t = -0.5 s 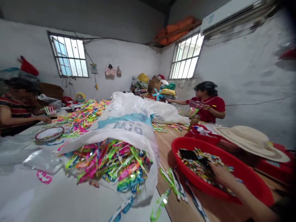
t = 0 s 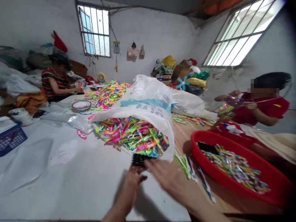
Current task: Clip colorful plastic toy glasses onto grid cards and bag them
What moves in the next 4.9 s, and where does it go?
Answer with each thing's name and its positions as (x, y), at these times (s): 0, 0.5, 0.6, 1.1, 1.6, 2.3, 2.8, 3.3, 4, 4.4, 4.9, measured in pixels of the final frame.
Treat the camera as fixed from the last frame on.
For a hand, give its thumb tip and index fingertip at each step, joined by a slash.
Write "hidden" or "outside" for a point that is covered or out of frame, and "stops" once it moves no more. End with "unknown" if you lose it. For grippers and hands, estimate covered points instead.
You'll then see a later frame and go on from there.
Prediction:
black grid card: (140, 160) (101, 188) (101, 188) (101, 188) (101, 188) (101, 188) (93, 196) (93, 200) (96, 212) (90, 206) (95, 195)
blue toy glasses: hidden hidden hidden hidden hidden hidden (108, 160) (99, 174) (91, 176) (64, 187) (63, 185)
left hand: (140, 175)/(140, 163) (93, 168)/(87, 164) (92, 159)/(86, 155) (112, 120)/(110, 120) (123, 122)/(120, 126) (87, 149)/(88, 145) (88, 204)/(91, 193) (86, 215)/(86, 202) (89, 220)/(88, 205) (84, 215)/(85, 200) (77, 207)/(75, 199)
right hand: (160, 169)/(150, 159) (123, 124)/(118, 120) (123, 124)/(117, 121) (130, 131)/(122, 128) (127, 137)/(125, 137) (112, 152)/(104, 152) (116, 163)/(117, 163) (80, 189)/(81, 189) (78, 191)/(82, 190) (77, 189)/(78, 185) (93, 176)/(95, 165)

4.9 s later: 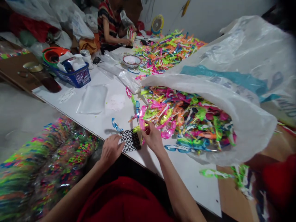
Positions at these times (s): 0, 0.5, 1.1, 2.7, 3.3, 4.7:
black grid card: (130, 141) (126, 141) (125, 142) (131, 131) (129, 132) (125, 132)
blue toy glasses: (116, 125) (115, 126) (111, 123) (108, 119) (110, 116) (105, 115)
pink toy glasses: (142, 118) (141, 144) (115, 130) (112, 123) (113, 121) (108, 120)
yellow toy glasses: hidden (141, 125) (141, 125) (116, 130) (118, 126) (113, 123)
blue toy glasses: (137, 109) (137, 109) (137, 109) (137, 109) (140, 111) (117, 128)
left hand: (125, 144)/(123, 138) (126, 142)/(122, 135) (122, 139)/(119, 135) (120, 139)/(120, 133) (127, 140)/(120, 132) (124, 139)/(119, 133)
right hand: (140, 130)/(142, 123) (131, 137)/(128, 137) (127, 133)/(126, 132) (125, 134)/(124, 133) (132, 129)/(133, 124) (140, 133)/(136, 131)

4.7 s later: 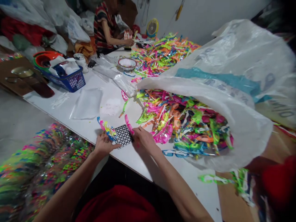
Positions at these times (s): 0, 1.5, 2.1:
pink toy glasses: (129, 126) (116, 144) (116, 138)
green toy glasses: (124, 107) (124, 104) (136, 144)
right hand: (135, 138)/(132, 136) (122, 114)/(123, 114) (123, 143)/(122, 142)

